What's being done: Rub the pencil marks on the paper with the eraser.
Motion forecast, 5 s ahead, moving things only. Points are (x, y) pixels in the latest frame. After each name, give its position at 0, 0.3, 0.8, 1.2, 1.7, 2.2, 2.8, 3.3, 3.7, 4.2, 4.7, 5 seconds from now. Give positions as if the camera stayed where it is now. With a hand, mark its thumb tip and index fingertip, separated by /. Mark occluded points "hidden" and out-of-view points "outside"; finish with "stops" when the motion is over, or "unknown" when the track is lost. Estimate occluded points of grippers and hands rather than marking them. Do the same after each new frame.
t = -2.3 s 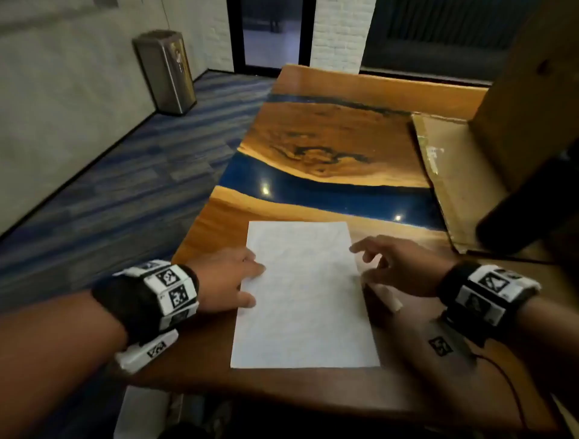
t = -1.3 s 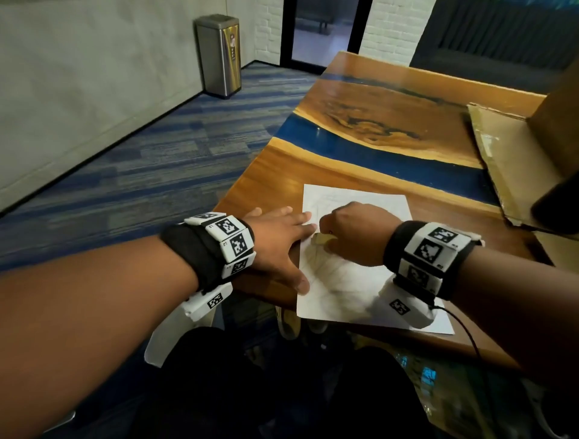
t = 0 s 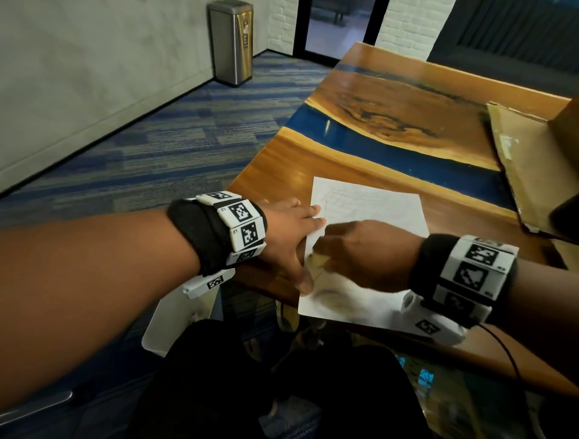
white paper sheet with pencil marks: (373, 248) (373, 248) (372, 252) (373, 253) (372, 251) (352, 237) (354, 231) stops
small white eraser: (318, 260) (318, 261) (339, 229) (339, 234) (326, 258) (323, 231) (313, 252) (321, 229) (305, 248) (335, 232) (326, 250) (320, 248)
left hand: (307, 290)/(322, 217) (308, 287)/(322, 215) (311, 292)/(320, 219) (311, 296)/(321, 221) (313, 294)/(320, 219) (303, 284)/(307, 215) (305, 287)/(308, 215) (303, 287)/(310, 216) (305, 286)/(311, 212) (305, 286)/(316, 218) (307, 284)/(322, 214) (309, 285)/(323, 217)
right hand: (321, 265)/(316, 256) (323, 264)/(317, 254) (342, 233)/(339, 218) (338, 236)/(334, 227) (330, 257)/(320, 249) (325, 235)/(316, 221) (321, 251)/(306, 241) (326, 227)/(310, 219) (308, 249)/(301, 240) (336, 235)/(329, 226) (333, 248)/(318, 234) (328, 253)/(307, 232)

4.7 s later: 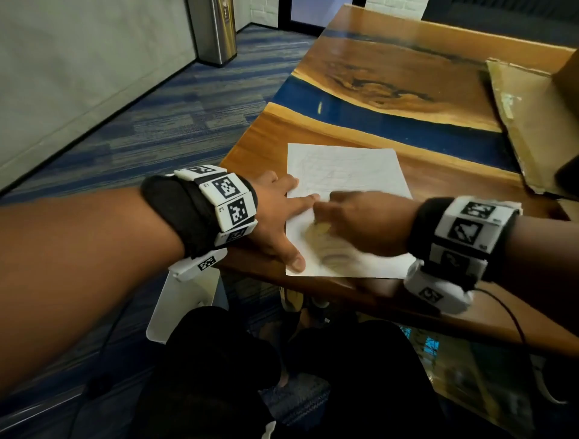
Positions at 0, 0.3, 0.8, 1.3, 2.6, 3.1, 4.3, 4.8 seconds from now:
small white eraser: (321, 229) (315, 227) (313, 249) (309, 249) (335, 221) (328, 217) (334, 229) (331, 240)
right hand: (329, 227)/(313, 213) (324, 232)/(301, 213) (316, 251)/(308, 241) (311, 248)/(306, 233) (335, 225)/(331, 213) (326, 220)/(321, 207) (330, 235)/(325, 224) (331, 242)/(325, 233)

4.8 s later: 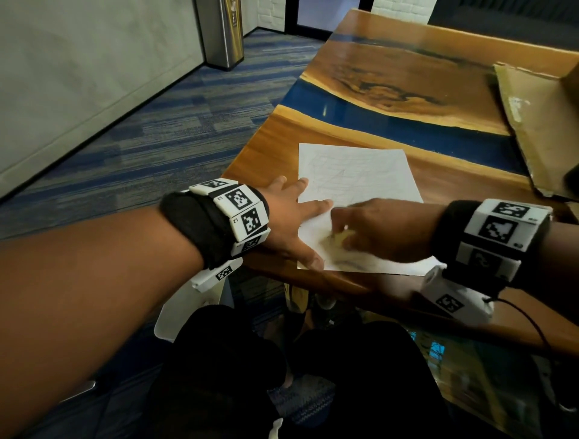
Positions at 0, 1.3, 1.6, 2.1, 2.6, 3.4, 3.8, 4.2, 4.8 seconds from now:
white paper sheet with pencil marks: (363, 204) (358, 202) (356, 200) (356, 200) (356, 201) (351, 201) (351, 201) (348, 201) (345, 202)
small white eraser: (340, 239) (358, 220) (330, 248) (356, 219) (358, 221) (337, 251) (342, 246) (360, 222) (355, 233)
left hand: (324, 268)/(329, 198) (316, 266)/(324, 196) (315, 266)/(324, 198) (314, 268)/(332, 202) (323, 266)/(334, 203) (318, 270)/(336, 204) (315, 269)/(335, 204) (325, 268)/(336, 206) (321, 270)/(342, 207)
right hand: (340, 241)/(334, 232) (355, 222)/(354, 216) (334, 251)/(330, 239) (354, 223)/(350, 216) (355, 223)/(353, 214) (341, 254)/(331, 241) (344, 248)/(334, 237) (358, 229)/(352, 217) (354, 237)/(348, 226)

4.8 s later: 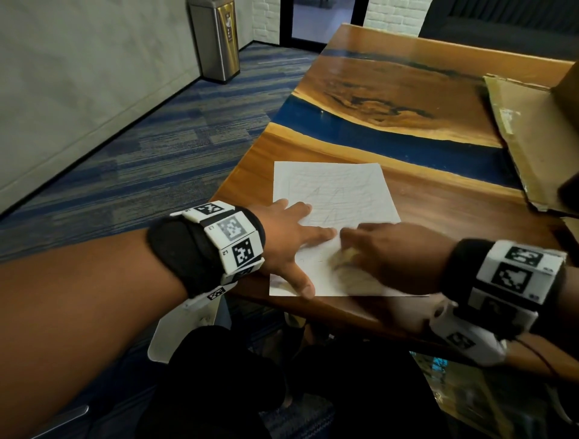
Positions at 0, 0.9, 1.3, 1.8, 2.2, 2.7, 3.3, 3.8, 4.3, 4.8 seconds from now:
white paper sheet with pencil marks: (337, 224) (336, 223) (334, 223) (327, 225) (327, 225) (327, 225) (327, 225) (320, 227) stops
small white eraser: (346, 256) (347, 262) (363, 244) (340, 274) (357, 246) (336, 280) (361, 247) (352, 252) (339, 276) (343, 280)
left hand: (313, 296)/(334, 228) (315, 297)/(340, 229) (313, 294)/(337, 226) (315, 298)/(338, 229) (313, 299)/(338, 231) (312, 299)/(338, 232) (327, 296)/(338, 231) (317, 303)/(335, 233) stops
right hand: (346, 261)/(340, 249) (348, 267)/(341, 249) (362, 247)/(359, 236) (344, 285)/(331, 266) (354, 249)/(345, 238) (336, 290)/(321, 269) (356, 251)/(349, 236) (347, 255)/(340, 239) (335, 282)/(326, 261) (340, 288)/(336, 267)

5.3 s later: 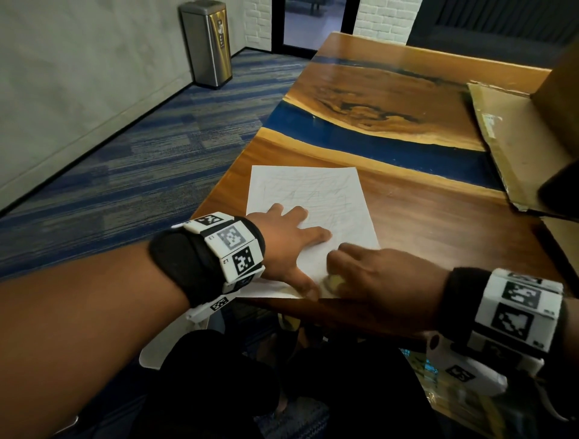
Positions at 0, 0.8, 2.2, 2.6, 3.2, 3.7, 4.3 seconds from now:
small white eraser: (334, 282) (349, 246) (339, 290) (357, 256) (350, 253) (343, 284) (357, 279)
left hand: (318, 298)/(329, 232) (315, 300)/(332, 233) (319, 300)/(339, 235) (323, 300)/(330, 242) (320, 301)/(340, 236) (320, 302)/(346, 239) (321, 303)/(347, 238)
right hand: (329, 294)/(329, 271) (345, 250)/(339, 238) (343, 297)/(331, 280) (354, 261)/(347, 247) (353, 247)/(351, 250) (348, 278)/(341, 283) (360, 276)/(353, 282)

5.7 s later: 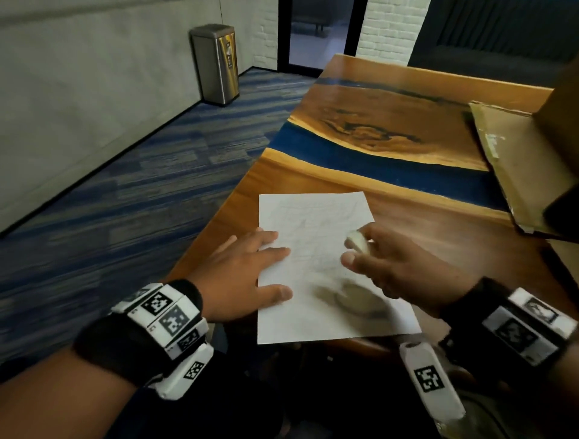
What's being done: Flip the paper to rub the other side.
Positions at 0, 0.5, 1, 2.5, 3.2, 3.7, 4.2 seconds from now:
small white eraser: (358, 243) (299, 256) (298, 281) (313, 269) (311, 288) (335, 250) (338, 258)
left hand: (294, 290)/(290, 245) (288, 313)/(283, 246) (284, 317)/(283, 250) (283, 314)/(304, 247) (282, 315)/(309, 249) (282, 313)/(309, 246) (308, 314)/(316, 246)
right hand: (342, 251)/(347, 248) (307, 253)/(297, 247) (305, 274)/(295, 271) (316, 273)/(309, 263) (315, 291)/(306, 280) (336, 255)/(333, 250) (338, 260)/(338, 255)

